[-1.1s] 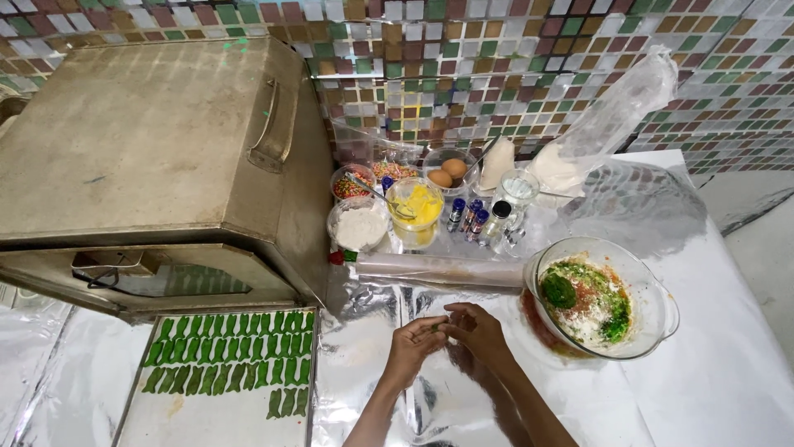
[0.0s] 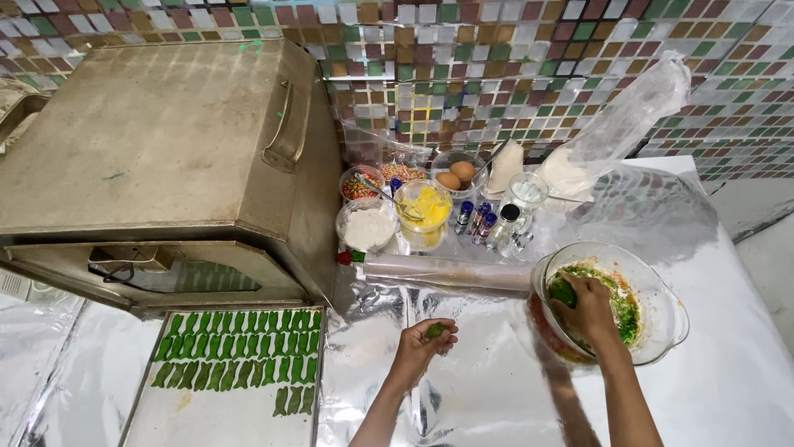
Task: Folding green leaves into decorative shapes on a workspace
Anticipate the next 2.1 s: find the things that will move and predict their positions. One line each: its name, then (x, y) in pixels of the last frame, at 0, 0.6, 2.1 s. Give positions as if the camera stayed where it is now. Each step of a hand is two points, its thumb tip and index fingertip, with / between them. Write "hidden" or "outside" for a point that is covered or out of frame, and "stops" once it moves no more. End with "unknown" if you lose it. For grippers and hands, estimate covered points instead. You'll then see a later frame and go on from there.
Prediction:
large green dough lump: (563, 292) (578, 287) (459, 330)
left hand: (450, 334)/(454, 323) (432, 353)/(435, 331) (438, 330)/(439, 307)
right hand: (553, 304)/(561, 271) (564, 291)/(580, 270) (455, 337)/(451, 316)

